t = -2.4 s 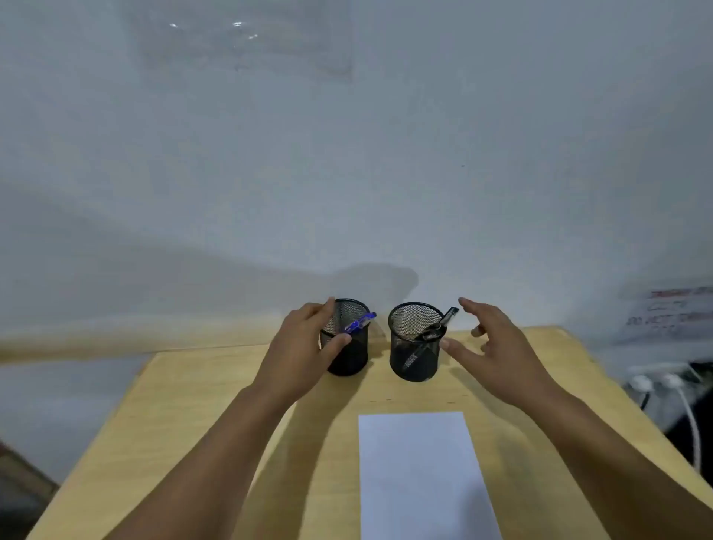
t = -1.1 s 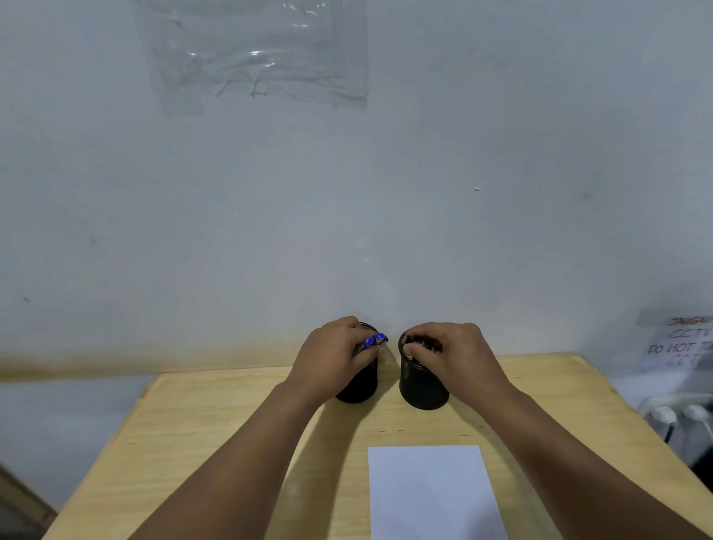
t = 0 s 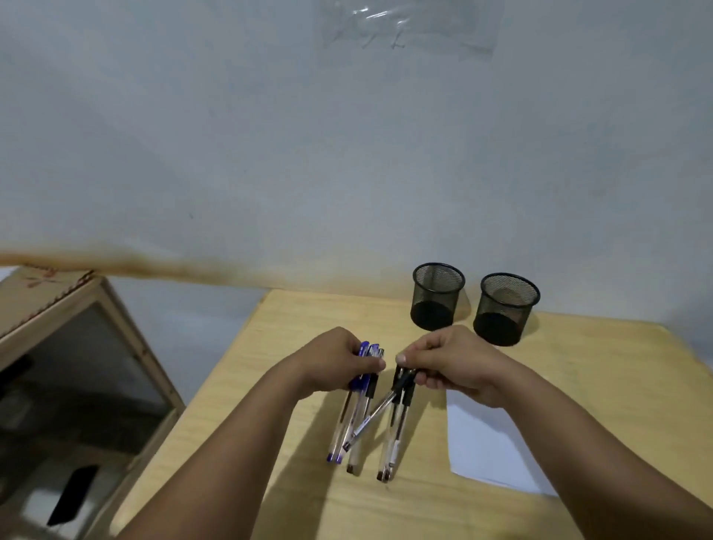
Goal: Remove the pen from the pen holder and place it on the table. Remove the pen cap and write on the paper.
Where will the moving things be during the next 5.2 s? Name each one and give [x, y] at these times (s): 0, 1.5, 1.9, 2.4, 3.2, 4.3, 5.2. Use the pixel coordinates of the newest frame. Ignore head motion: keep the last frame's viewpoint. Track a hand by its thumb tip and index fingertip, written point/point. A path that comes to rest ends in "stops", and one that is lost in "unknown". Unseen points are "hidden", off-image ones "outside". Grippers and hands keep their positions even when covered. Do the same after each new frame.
black gel pen: [392, 429] [445, 451] [483, 426] [503, 428] [514, 454] [530, 365] [511, 355]
clear pen cap with black clip: hidden [404, 401] [453, 419] [464, 418] [423, 379] [414, 386] [414, 386]
left hand: [385, 362]/[359, 375] [407, 405]/[417, 383] [456, 424]/[459, 415] [472, 418]/[477, 411] [432, 398]/[434, 391] [492, 484]/[474, 441] [490, 454]/[458, 405]
right hand: [397, 361]/[400, 365] [446, 451]/[433, 435] [480, 424]/[474, 426] [484, 421]/[486, 428] [510, 424]/[494, 416] [500, 370]/[493, 366] [485, 366]/[482, 365]

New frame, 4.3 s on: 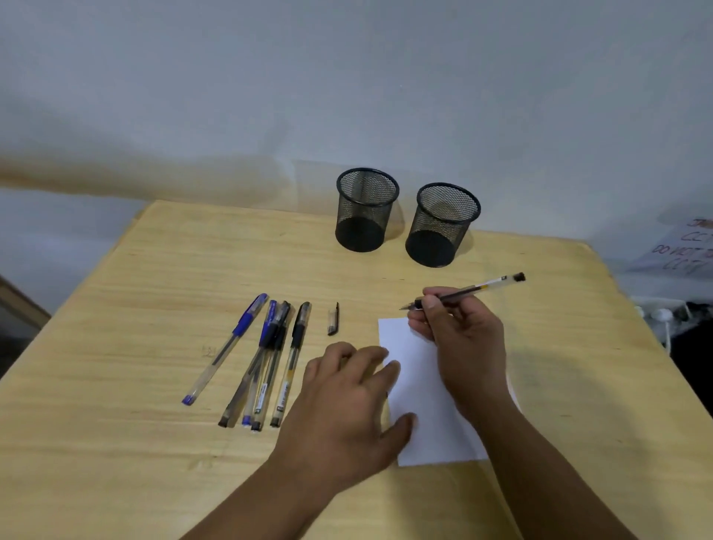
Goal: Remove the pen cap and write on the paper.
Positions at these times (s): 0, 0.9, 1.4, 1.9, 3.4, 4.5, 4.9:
black gel pen: [465, 292] [444, 280] [445, 297] [443, 297] [447, 301] [446, 300] [464, 299]
left hand: [412, 419]/[397, 374] [412, 387]/[383, 336] [415, 389]/[385, 336] [410, 391]/[385, 345] [410, 405]/[384, 347] stops
right hand: [432, 298]/[424, 294] [415, 293]/[412, 292] [401, 308]/[409, 303] [393, 307]/[404, 307] [400, 307]/[412, 312] [400, 305]/[412, 308] [415, 299]/[425, 306]

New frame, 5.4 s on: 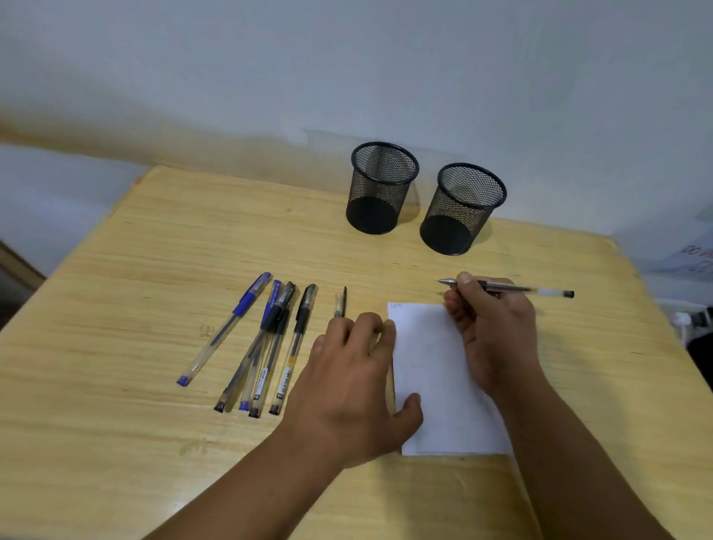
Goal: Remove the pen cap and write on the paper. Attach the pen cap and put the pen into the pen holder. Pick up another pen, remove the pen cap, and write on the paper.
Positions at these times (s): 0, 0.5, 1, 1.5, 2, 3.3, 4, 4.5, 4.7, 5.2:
black gel pen: [506, 288] [554, 334] [561, 334] [531, 339] [516, 362] [450, 163] [406, 168] [384, 177] stops
black gel pen: [294, 349] [294, 349] [294, 349] [294, 349] [294, 349] [294, 349] [294, 349] [294, 349] [294, 349] [308, 357]
clear pen cap with black clip: [342, 302] [341, 303] [363, 305] [406, 342] [423, 356] hidden hidden hidden hidden hidden
left hand: [421, 394]/[395, 318] [362, 306]/[346, 288] [363, 303]/[361, 300] [400, 353]/[401, 346] [420, 364]/[427, 361] [407, 214]/[345, 170] [399, 216]/[370, 183] [311, 241]/[307, 220] [299, 273]/[304, 249] [304, 281]/[313, 260]
right hand: [463, 275]/[456, 281] [495, 314]/[491, 317] [489, 325]/[501, 317] [465, 342]/[470, 339] [454, 360]/[459, 361] [472, 167]/[459, 173] [399, 169]/[410, 158] [369, 244]/[370, 239] [315, 311]/[324, 315] [302, 339]/[311, 325]

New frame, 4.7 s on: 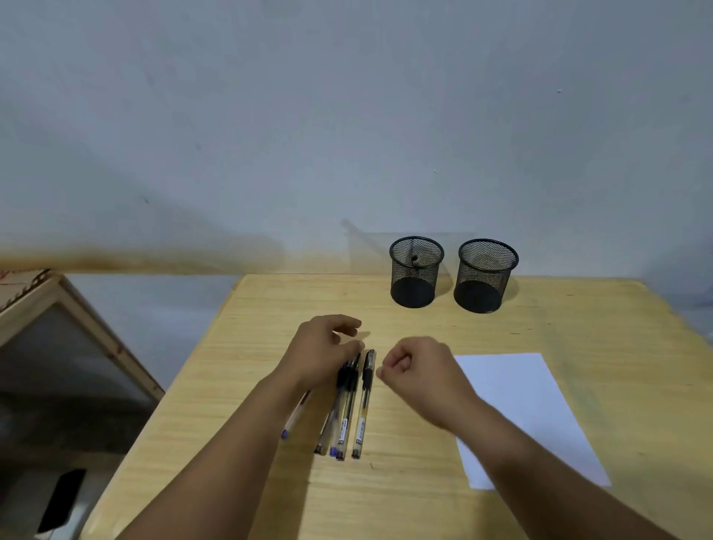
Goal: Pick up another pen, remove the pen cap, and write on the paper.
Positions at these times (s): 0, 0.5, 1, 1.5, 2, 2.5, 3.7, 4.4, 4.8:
black gel pen: [363, 403] [375, 409] [454, 403] [495, 417] [495, 426] [526, 437] [512, 339] [512, 335] [515, 333]
clear pen cap with black clip: hidden hidden [423, 387] [455, 402] [454, 408] [403, 353] stops
left hand: [360, 341]/[361, 321] [365, 347]/[370, 329] [422, 387]/[426, 379] [468, 406]/[470, 400] [471, 414]/[470, 403] [394, 350]/[391, 367] [467, 419]/[449, 380] [467, 410]/[444, 364] [467, 414]/[443, 367]
right hand: [377, 368]/[384, 371] [370, 393]/[375, 381] [466, 402]/[448, 403] [476, 412]/[478, 416] [469, 416]/[487, 423] [515, 410]/[505, 391] [475, 348]/[475, 340] [472, 346]/[476, 339] [469, 344]/[474, 337]

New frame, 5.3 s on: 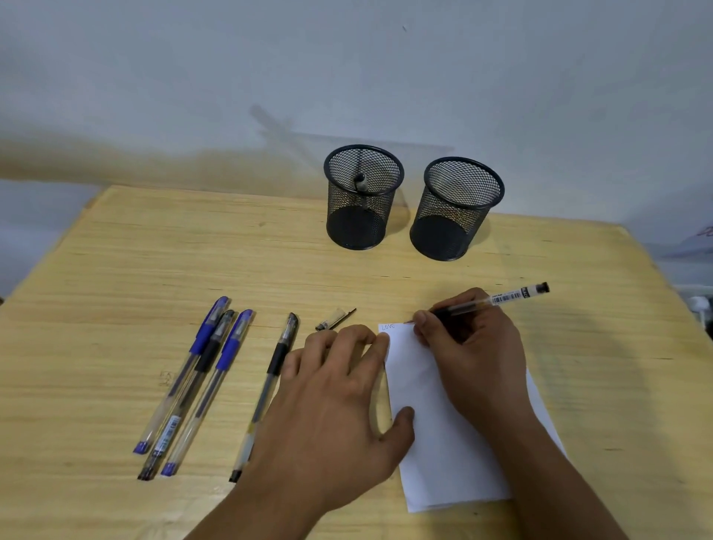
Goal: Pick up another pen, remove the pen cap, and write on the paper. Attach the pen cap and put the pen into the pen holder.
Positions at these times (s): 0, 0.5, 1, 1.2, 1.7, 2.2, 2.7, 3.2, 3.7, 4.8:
black gel pen: [479, 304] [473, 305] [475, 307] [473, 307] [480, 308] [482, 309] [478, 306] [491, 306] [526, 304] [596, 378]
clear pen cap with black clip: [335, 320] [335, 320] [335, 320] [335, 320] [335, 320] [335, 320] [335, 320] [335, 320] [335, 320] [390, 334]
left hand: [410, 410]/[384, 343] [409, 413]/[383, 347] [409, 412]/[383, 345] [409, 412]/[384, 345] [408, 413]/[382, 346] [407, 411]/[382, 345] [408, 411]/[382, 345] [408, 412]/[382, 344] [418, 411]/[396, 329] [377, 339]/[388, 326]
right hand: [419, 309]/[429, 314] [412, 312]/[418, 318] [412, 314]/[421, 320] [411, 315]/[419, 320] [416, 314]/[423, 317] [416, 312]/[428, 316] [415, 312]/[426, 315] [425, 308]/[436, 312] [465, 293]/[465, 301] [517, 365]/[517, 359]

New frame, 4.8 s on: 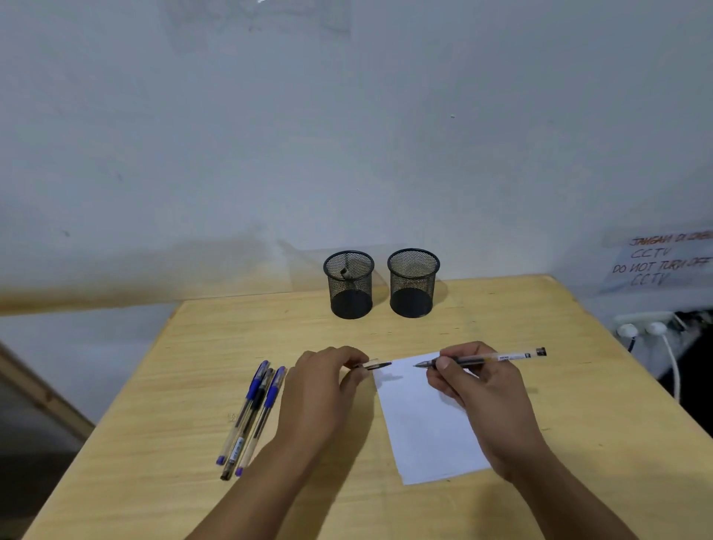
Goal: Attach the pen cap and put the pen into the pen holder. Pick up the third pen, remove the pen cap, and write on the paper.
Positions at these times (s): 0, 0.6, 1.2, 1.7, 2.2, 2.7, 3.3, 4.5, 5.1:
black gel pen: [481, 359] [445, 374] [406, 267] [363, 269] [357, 277] stops
black gel pen: [296, 409] [296, 409] [296, 409] [296, 409] [296, 409] [295, 418] [330, 399] [386, 390] [415, 384]
clear pen cap with black clip: [374, 365] [389, 377] hidden hidden hidden hidden hidden hidden hidden
clear pen cap with black clip: hidden hidden hidden hidden hidden [307, 371] [311, 372] [356, 384] [327, 360]
left hand: [362, 364]/[368, 356] [380, 376]/[390, 374] [358, 316]/[344, 299] [363, 283]/[333, 260] [334, 297]/[316, 265] [300, 363]/[325, 357] [308, 366]/[319, 362] [347, 377]/[358, 378] [320, 362]/[325, 361]
right hand: [442, 362]/[441, 358] [410, 378]/[414, 370] [408, 284]/[410, 276] [366, 268]/[368, 264] [365, 279]/[372, 254] [293, 403]/[303, 402] [346, 407]/[337, 411] [371, 387]/[370, 392] [401, 382]/[406, 392]

